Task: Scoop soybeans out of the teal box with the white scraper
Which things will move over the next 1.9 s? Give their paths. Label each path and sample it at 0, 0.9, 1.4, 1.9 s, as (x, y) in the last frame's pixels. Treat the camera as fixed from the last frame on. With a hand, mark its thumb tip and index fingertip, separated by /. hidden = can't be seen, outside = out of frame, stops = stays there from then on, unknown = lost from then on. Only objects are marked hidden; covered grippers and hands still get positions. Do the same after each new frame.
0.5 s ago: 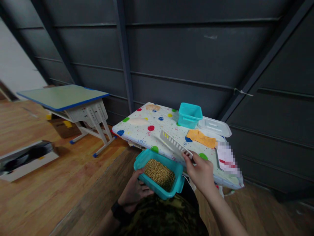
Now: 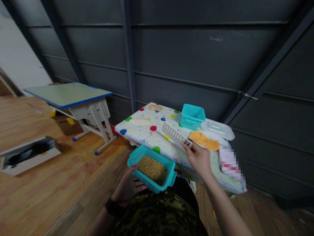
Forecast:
white slotted scraper: (175, 136) (174, 129) (178, 129) (172, 139)
right hand: (183, 143)/(182, 146) (183, 132)/(185, 138) (186, 133)/(188, 141) (181, 143)/(179, 145)

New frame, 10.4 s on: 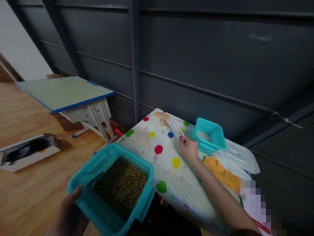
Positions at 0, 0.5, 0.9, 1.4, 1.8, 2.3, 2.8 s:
teal box of soybeans: (113, 189) (106, 203) (122, 203) (139, 204) (143, 201) stops
white slotted scraper: (176, 128) (178, 134) (177, 136) (173, 142) (173, 168) (185, 139) (178, 138)
left hand: (90, 185)/(94, 176) (87, 207)/(89, 192) unknown
right hand: (180, 138)/(179, 137) (181, 145)/(180, 142) (180, 144)/(178, 145) (179, 146)/(178, 148) (183, 175)/(176, 172) (191, 151)/(188, 148) (185, 142)/(182, 141)

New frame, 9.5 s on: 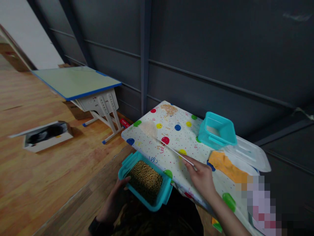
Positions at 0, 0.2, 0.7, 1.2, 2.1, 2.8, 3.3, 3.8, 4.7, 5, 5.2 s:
teal box of soybeans: (145, 182) (146, 181) (146, 181) (146, 182) (147, 184) (148, 184) (149, 185) stops
white slotted scraper: (174, 152) (175, 166) (178, 160) (180, 139) (177, 136) (183, 131) (180, 131) (178, 134) (180, 141) (181, 154) (179, 158)
right hand: (185, 160)/(179, 156) (187, 171)/(181, 169) (187, 163)/(182, 162) (190, 144)/(188, 145) (184, 140)/(184, 144) (190, 136)/(190, 139) (186, 135)/(185, 137) (185, 137)/(184, 138) (188, 146)/(186, 145) (187, 157)/(184, 155) (188, 165)/(184, 161)

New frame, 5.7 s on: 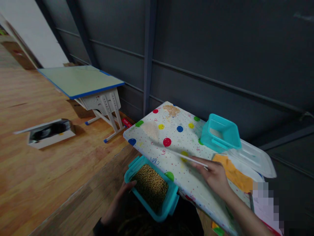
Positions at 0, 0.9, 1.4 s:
white slotted scraper: (184, 157) (178, 133) (184, 159)
right hand: (191, 161)/(186, 158) (185, 136)/(184, 137) (192, 165)/(188, 164)

